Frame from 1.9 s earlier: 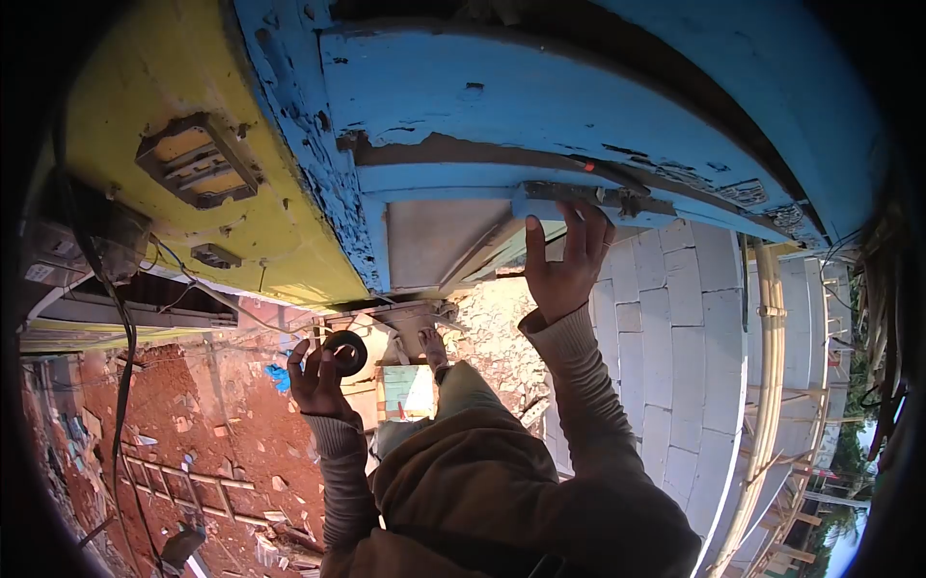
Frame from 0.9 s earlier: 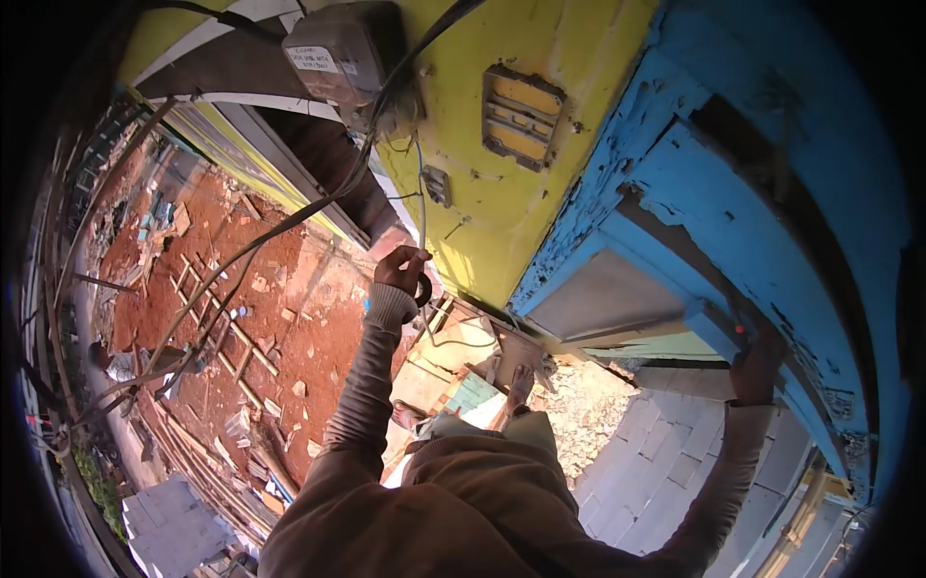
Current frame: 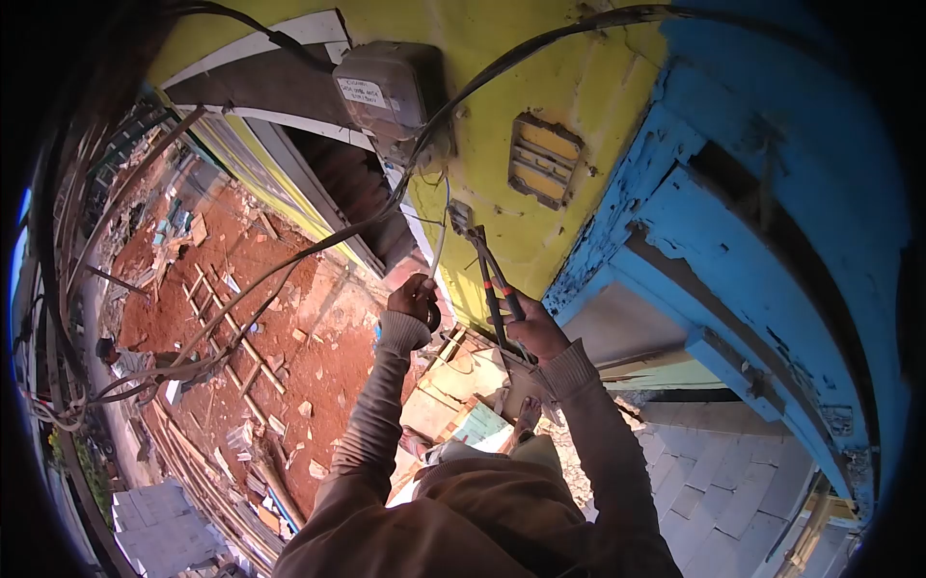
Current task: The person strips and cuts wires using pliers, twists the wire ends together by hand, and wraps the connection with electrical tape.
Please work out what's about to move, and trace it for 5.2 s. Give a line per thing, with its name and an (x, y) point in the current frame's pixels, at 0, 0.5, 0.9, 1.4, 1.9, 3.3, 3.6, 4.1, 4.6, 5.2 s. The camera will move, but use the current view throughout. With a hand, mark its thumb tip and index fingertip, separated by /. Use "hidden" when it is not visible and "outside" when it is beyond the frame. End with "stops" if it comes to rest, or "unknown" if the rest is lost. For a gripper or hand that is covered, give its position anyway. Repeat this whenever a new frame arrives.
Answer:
black electrical tape roll: (431, 315) (432, 314) (435, 314) (432, 314) (431, 314) (434, 312) (436, 311) (444, 316) (466, 316) (489, 310)
pliers with orange and black handles: (495, 286) (484, 271) (482, 262) (526, 325) (731, 350) (739, 339) stops
white cable with blue and black wires: (437, 256) (438, 258) (439, 257) (440, 254) (441, 256) (442, 256) (442, 251) (445, 256) (454, 262) (455, 264)
left hand: (428, 280)/(430, 287) (431, 282)/(432, 286) (433, 280)/(435, 286) (430, 277)/(430, 281) (438, 275)/(434, 282) (442, 276)/(440, 281) (442, 275)/(441, 283) (444, 277)/(446, 284) (450, 280)/(454, 290) (463, 303)/(463, 294)
right hand: (510, 331)/(495, 279) (503, 309)/(487, 270) (479, 300)/(495, 308) (530, 340)/(520, 334) (723, 371)/(750, 338) unknown

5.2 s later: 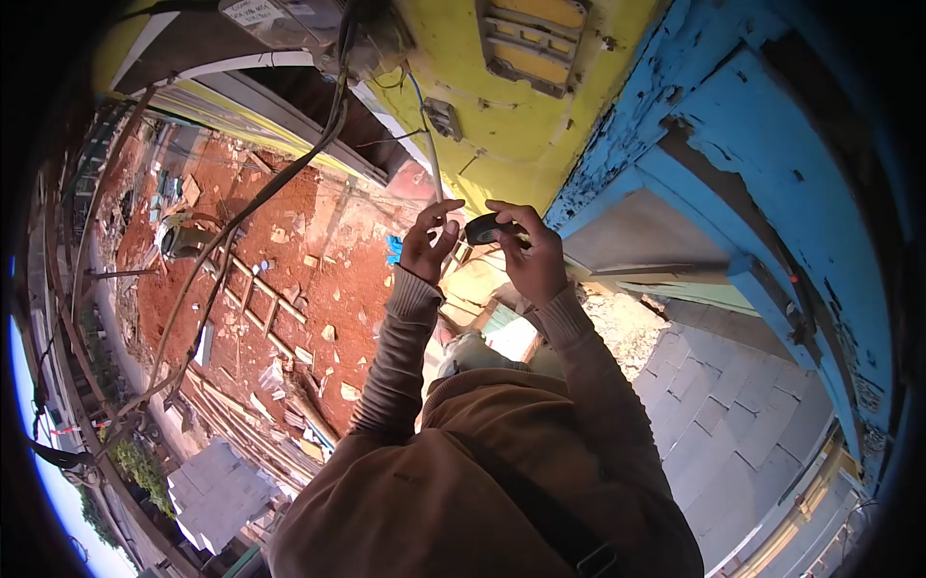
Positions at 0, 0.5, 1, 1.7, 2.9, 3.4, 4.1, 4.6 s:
black electrical tape roll: (485, 230) (483, 234) (483, 229) (480, 227) (472, 150) (431, 123) (430, 155) (447, 162)
white cable with blue and black wires: (435, 176) (435, 176) (435, 176) (435, 176) (421, 145) (405, 145) stops
left hand: (452, 223)/(453, 211) (461, 233)/(460, 218) (465, 224)/(457, 219) (456, 219)/(453, 216) (423, 155)/(421, 153) (400, 156)/(404, 155) (403, 164)/(401, 155) (410, 159)/(409, 163)
right hand: (499, 235)/(504, 219) (486, 225)/(480, 209) (488, 220)/(481, 205) (482, 219)/(477, 203) (491, 124)/(475, 142) (446, 118)/(436, 113) (438, 151)/(440, 150) (436, 168)/(448, 160)

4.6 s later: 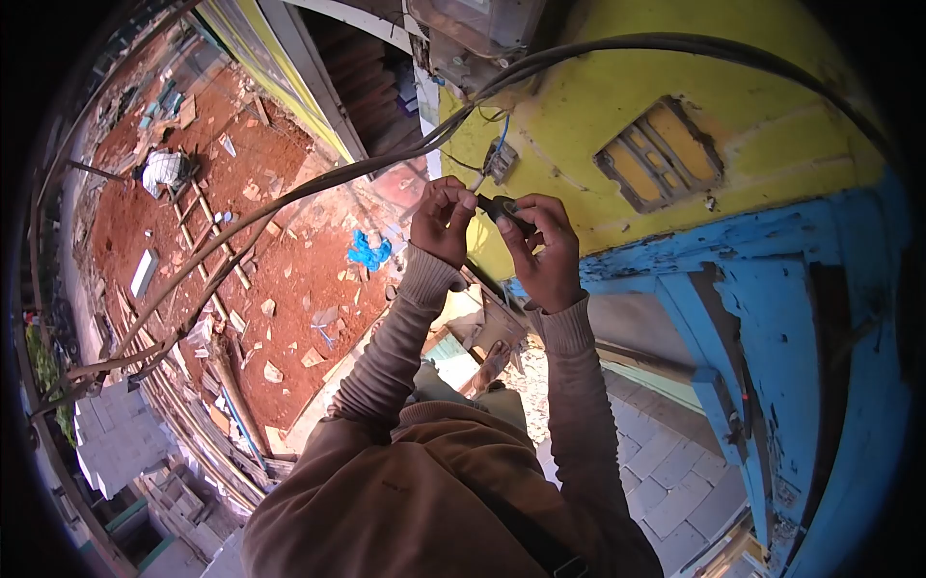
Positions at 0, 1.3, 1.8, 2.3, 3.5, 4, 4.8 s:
black electrical tape roll: (511, 218) (524, 163) (533, 172) (538, 179) (511, 192) (527, 176) (516, 168)
white cable with blue and black wires: (479, 182) (486, 185) (483, 172) (481, 177) (487, 167) (492, 164) (490, 159)
left hand: (473, 198)/(469, 200) (485, 198)/(476, 181) (484, 187)/(474, 160) (486, 184)/(463, 162) (487, 183)/(492, 184) (485, 162)/(483, 169) (479, 157)/(476, 165)
right hand: (504, 223)/(515, 218) (510, 152)/(527, 152) (523, 162)/(540, 160) (531, 174)/(546, 173) (503, 204)/(519, 189) (508, 171)/(534, 170) (515, 167)/(522, 167)

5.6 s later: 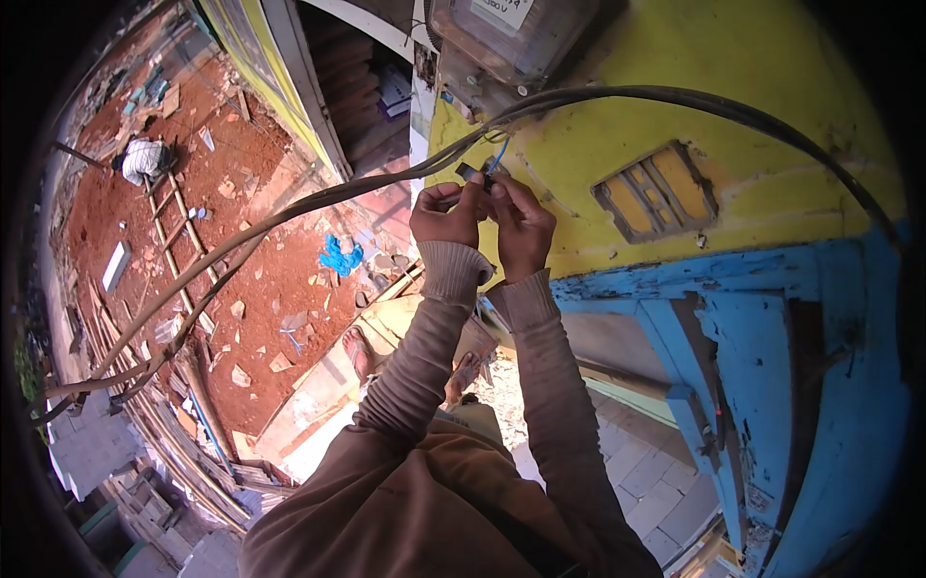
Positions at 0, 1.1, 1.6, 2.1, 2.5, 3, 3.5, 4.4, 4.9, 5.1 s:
black electrical tape roll: (476, 178) (469, 174) (516, 187) (512, 201) (479, 187) (460, 170) (467, 174) (506, 195) (478, 184) (469, 181)
white cable with blue and black wires: (482, 188) hidden (478, 195) (479, 212) (473, 216) hidden hidden (481, 190) (471, 203) (472, 202)
left hand: (477, 177)/(457, 190) (485, 197)/(449, 192) (478, 192)/(472, 190) (477, 190)/(473, 194) (474, 190)/(453, 188) (466, 189)/(440, 182) (479, 209)/(462, 190) (475, 192)/(476, 184) (475, 198)/(448, 186) (473, 196)/(438, 181)
right hand: (495, 189)/(493, 176) (467, 189)/(478, 166) (513, 209)/(520, 188) (502, 208)/(505, 197) (481, 210)/(475, 198) (461, 184)/(477, 159) (461, 194)/(474, 177) (510, 213)/(527, 201) (480, 200)/(500, 201) (477, 192)/(494, 187)

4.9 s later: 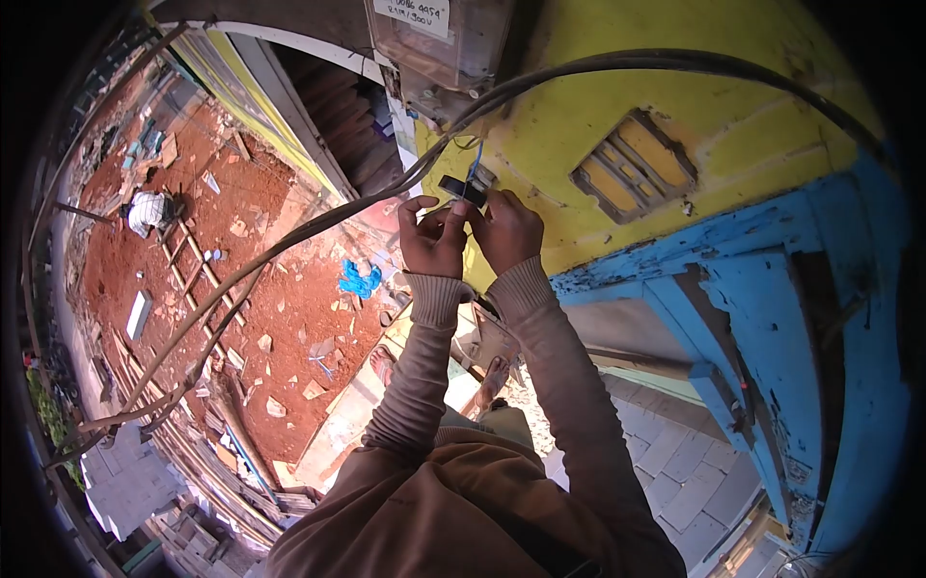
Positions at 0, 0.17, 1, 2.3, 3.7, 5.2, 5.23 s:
black electrical tape roll: (463, 191) (454, 189) (447, 186) (494, 188) (443, 178) (449, 183) (449, 182)
left hand: (459, 205)/(433, 198) (457, 204)/(423, 194) (454, 205)/(426, 194) (458, 204)/(440, 196) (448, 208)/(416, 184) (457, 211)/(442, 189) (457, 212)/(443, 188)
right hand: (468, 206)/(487, 204) (464, 199)/(480, 191) (442, 194)/(460, 174) (497, 199)/(518, 179) (438, 185)/(460, 178) (472, 211)/(480, 199) (474, 207)/(483, 193)

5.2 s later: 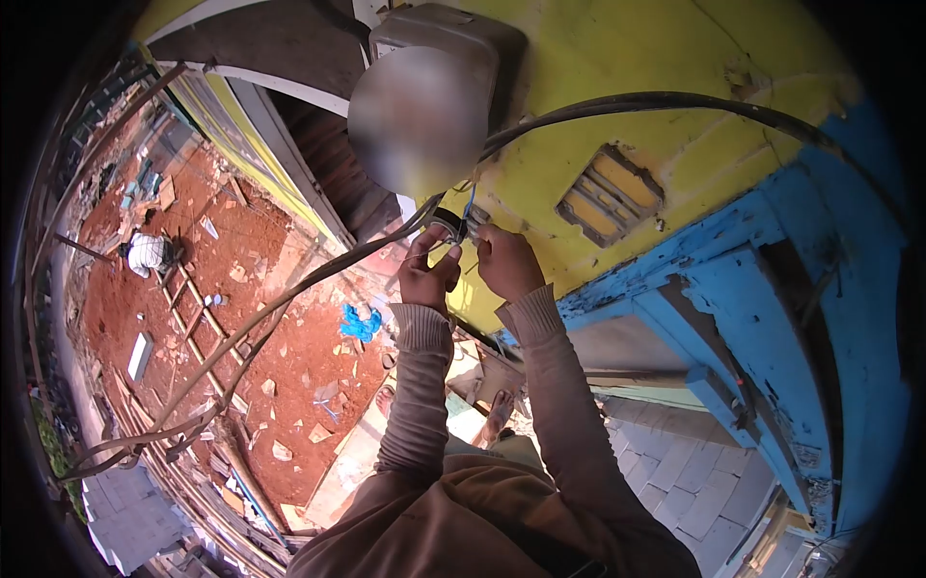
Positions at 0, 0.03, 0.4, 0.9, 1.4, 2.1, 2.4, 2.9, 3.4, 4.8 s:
black electrical tape roll: (449, 224) (448, 223) (442, 224) (492, 221) (470, 233) (447, 217) (472, 203) (482, 231) (453, 221) (480, 217)
left hand: (458, 249)/(442, 229) (458, 250)/(442, 229) (452, 251)/(441, 228) (453, 251)/(450, 238) (454, 250)/(461, 242) (454, 253)/(446, 218) (454, 254)/(442, 229) (451, 250)/(459, 243) (459, 260)/(450, 226) (454, 251)/(445, 226)
right hand: (470, 248)/(477, 237) (472, 244)/(479, 231) (444, 229)/(454, 216) (488, 221)/(500, 205) (473, 238)/(484, 241) (444, 225)/(460, 204) (474, 226)/(484, 213) (479, 229)/(484, 225) (469, 247)/(469, 239) (488, 230)/(499, 210)

